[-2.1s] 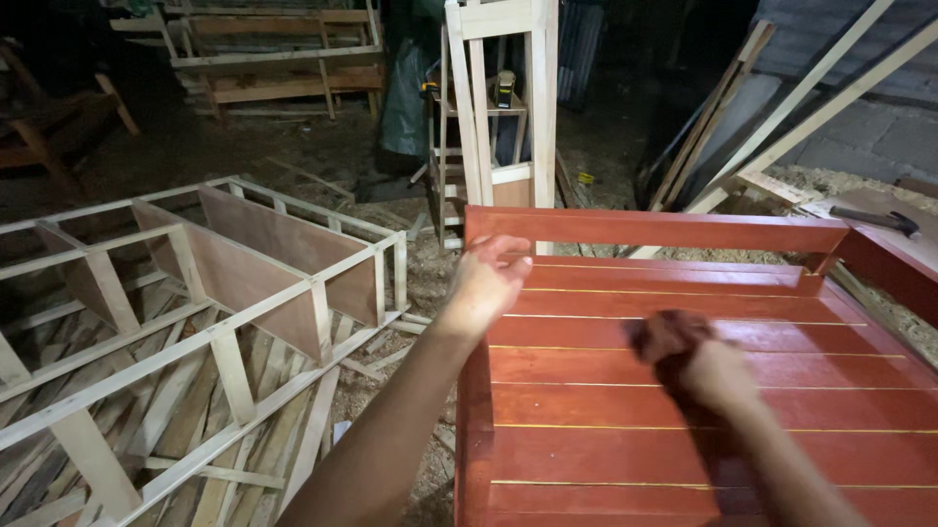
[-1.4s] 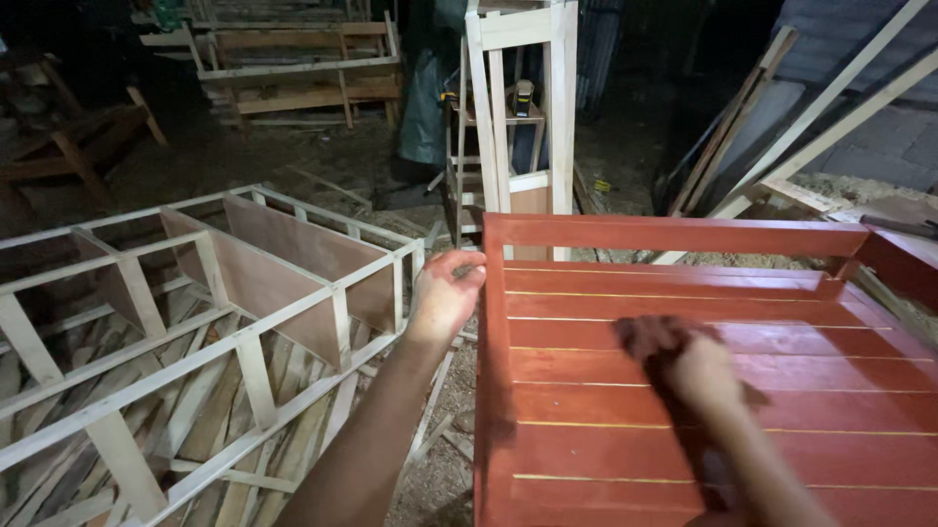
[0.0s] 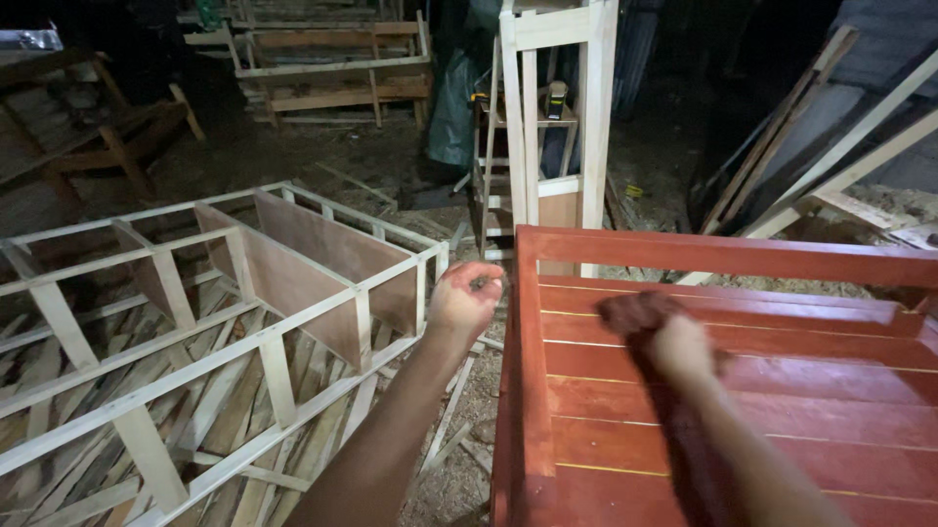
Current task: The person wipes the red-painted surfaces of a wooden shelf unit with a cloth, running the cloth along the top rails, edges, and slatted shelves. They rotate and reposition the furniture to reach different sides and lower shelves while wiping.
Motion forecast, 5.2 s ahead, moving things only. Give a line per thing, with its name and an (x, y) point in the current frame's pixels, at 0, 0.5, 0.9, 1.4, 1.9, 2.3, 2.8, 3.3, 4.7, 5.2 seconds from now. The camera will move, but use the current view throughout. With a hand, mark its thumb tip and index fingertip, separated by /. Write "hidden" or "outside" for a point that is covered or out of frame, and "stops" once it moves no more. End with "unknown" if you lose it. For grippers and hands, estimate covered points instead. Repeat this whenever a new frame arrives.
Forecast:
reddish-brown cloth rag: (638, 313) (559, 311) (691, 317) (863, 339) (773, 328) (577, 349) (541, 374) (704, 373) (561, 344) (573, 355)
left hand: (497, 280)/(498, 269) (482, 287)/(484, 276) (474, 283)/(477, 271) (506, 295)/(507, 272) (595, 319)/(598, 277) (581, 310)/(584, 277) (611, 330)/(612, 290) (752, 360)/(729, 311) (535, 281)/(529, 257) (544, 275)/(545, 259)
right hand: (628, 328)/(651, 314) (540, 333)/(546, 312) (705, 325)/(712, 311) (827, 337)/(843, 315) (758, 338)/(761, 305) (581, 369)/(586, 335) (520, 387)/(531, 372) (710, 380)/(706, 358) (562, 353)/(561, 335) (578, 369)/(581, 340)

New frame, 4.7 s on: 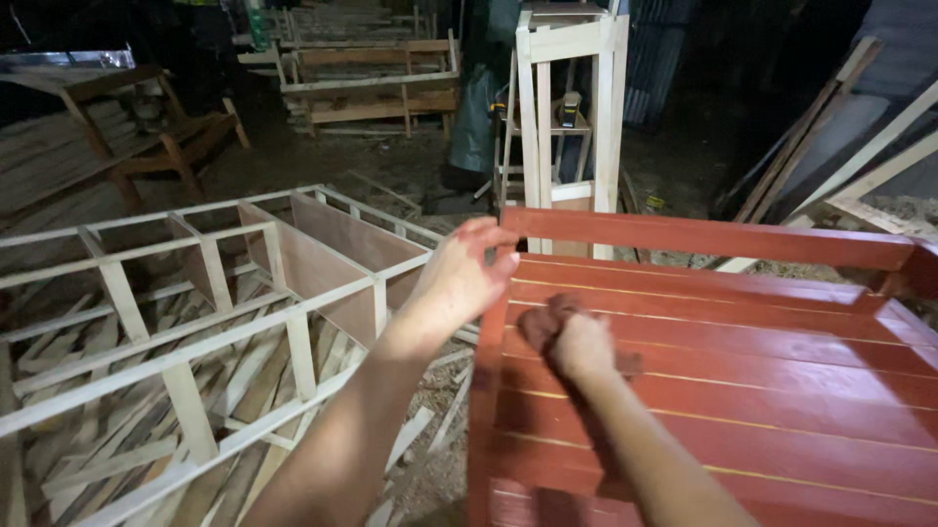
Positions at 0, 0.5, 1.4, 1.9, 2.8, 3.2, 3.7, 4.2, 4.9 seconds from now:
reddish-brown cloth rag: (547, 324) (559, 335) (536, 321) (535, 257) (517, 214) (522, 220) (541, 276) (522, 349) (516, 415)
left hand: (512, 258)/(510, 239) (526, 257)/(529, 244) (515, 225)/(519, 213) (519, 230)/(520, 220) (485, 217)/(486, 209) (491, 223)/(491, 214) (523, 227)/(526, 215) (557, 223)/(561, 214) (557, 202)/(564, 184)
right hand: (547, 332)/(547, 316) (561, 347)/(567, 323) (533, 332)/(539, 311) (527, 240)/(521, 244) (509, 221)/(508, 213) (511, 230)/(512, 208) (519, 282)/(521, 273) (504, 373)/(537, 325) (535, 464)/(502, 411)

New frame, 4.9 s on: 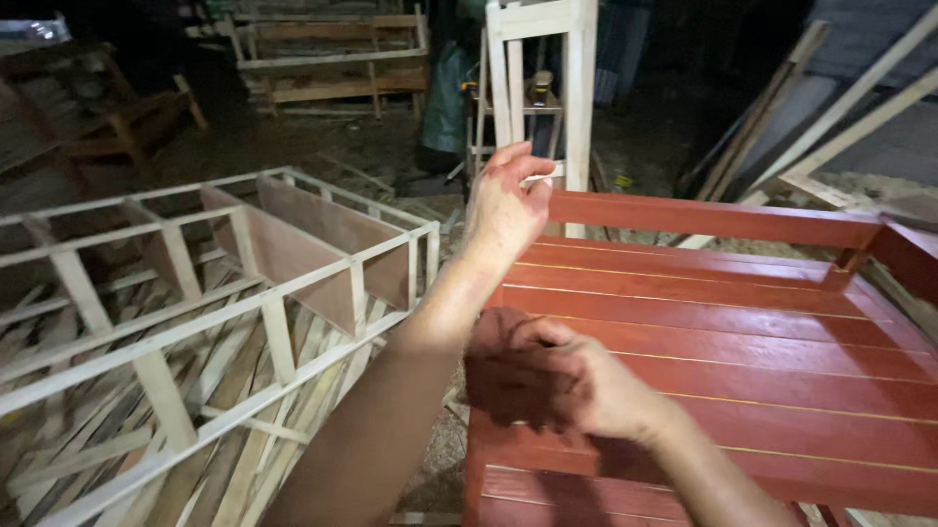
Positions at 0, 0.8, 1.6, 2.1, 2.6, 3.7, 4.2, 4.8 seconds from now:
reddish-brown cloth rag: (516, 366) (519, 307) (629, 315) (748, 326) (549, 310) (848, 400) outside (601, 387)
left hand: (544, 178)/(550, 163) (525, 189)/(529, 177) (542, 206)/(548, 198) (533, 210)/(544, 200) (530, 213)/(541, 200) (654, 237)/(662, 225) (594, 256)/(603, 242) (497, 279)/(507, 265)
right hand: (535, 405)/(504, 363) (505, 322)/(501, 302) (627, 309)/(636, 297) (724, 334)/(747, 321) (540, 322)/(544, 301) (850, 416)/(875, 430) (915, 453)/outside (585, 443)/(608, 386)

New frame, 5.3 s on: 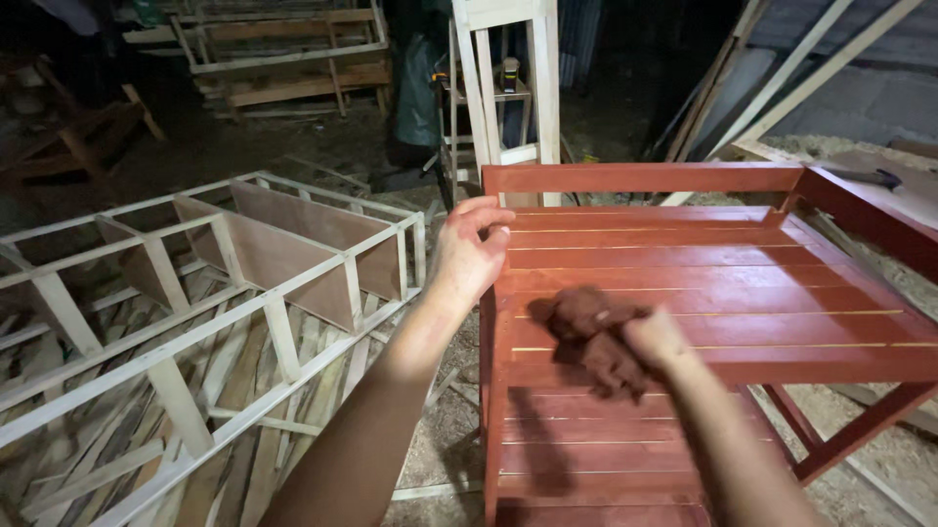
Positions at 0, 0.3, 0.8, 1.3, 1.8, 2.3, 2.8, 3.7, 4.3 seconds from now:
reddish-brown cloth rag: (589, 331) (687, 263) (680, 273) (519, 275) (530, 268) (500, 266) (511, 302) (543, 370) (752, 372)
left hand: (501, 230)/(509, 217) (520, 228)/(527, 215) (478, 250)/(482, 238) (434, 271)/(437, 257) (408, 277)/(413, 263) (433, 275)/(437, 263) (483, 274)/(488, 263) (501, 288)/(511, 276) (601, 264)/(615, 248)
right hand: (607, 313)/(602, 314) (679, 248)/(697, 239) (662, 272)/(672, 251) (502, 277)/(500, 264) (531, 254)/(532, 246) (513, 274)/(506, 256) (522, 343)/(510, 293) (561, 409)/(546, 389) (749, 398)/(768, 380)

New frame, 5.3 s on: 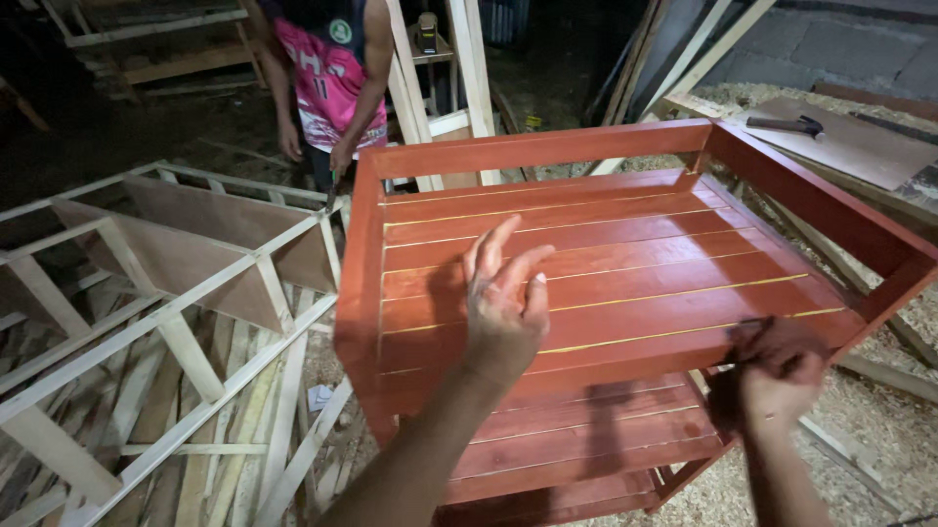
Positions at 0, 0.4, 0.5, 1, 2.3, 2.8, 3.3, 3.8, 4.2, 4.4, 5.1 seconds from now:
reddish-brown cloth rag: (777, 348) (637, 356) (589, 359) (468, 375) (399, 340) (397, 412) (562, 326) (516, 384) (464, 390) (522, 379) (823, 330)
left hand: (538, 280)/(550, 255) (492, 303)/(505, 277) (466, 313)/(478, 288) (383, 333)/(392, 305) (293, 298)/(301, 272) (315, 296)/(322, 271) (329, 266)/(333, 238) (386, 287)/(399, 265) (412, 328)/(427, 305) (431, 333)/(449, 313) (613, 276)/(632, 256)
right hand: (764, 341)/(774, 348) (613, 376)/(643, 367) (559, 386)/(597, 370) (417, 401)/(453, 382) (399, 390)/(373, 352) (418, 461)/(402, 423) (585, 329)/(581, 293) (517, 390)/(529, 352) (449, 427)/(441, 380) (530, 404)/(527, 357) (839, 337)/(871, 324)

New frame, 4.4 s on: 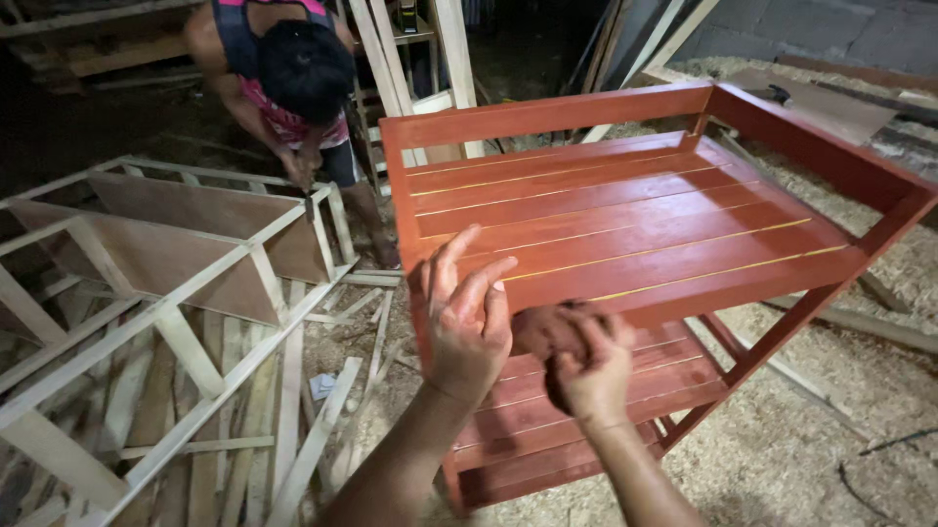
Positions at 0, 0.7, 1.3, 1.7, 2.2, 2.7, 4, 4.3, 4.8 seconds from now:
reddish-brown cloth rag: (560, 334) (807, 276) (893, 248) (860, 271) (872, 226) (853, 296) (465, 407) (464, 435) (468, 452)
left hand: (494, 289)/(510, 269) (650, 228)/(665, 210) (694, 212)/(709, 194) (708, 210)/(725, 193) (673, 229)/(688, 208) (672, 296)/(693, 277) (419, 415)/(427, 392) (418, 423)/(421, 403) (396, 428)/(395, 412)
right hand: (569, 356)/(564, 313) (821, 280)/(848, 267) (913, 248)/(929, 237) (872, 273)/(897, 259) (878, 222)/(918, 209) (883, 280)/(894, 264) (471, 408)/(474, 367) (467, 443)/(462, 418) (470, 446)/(462, 423)

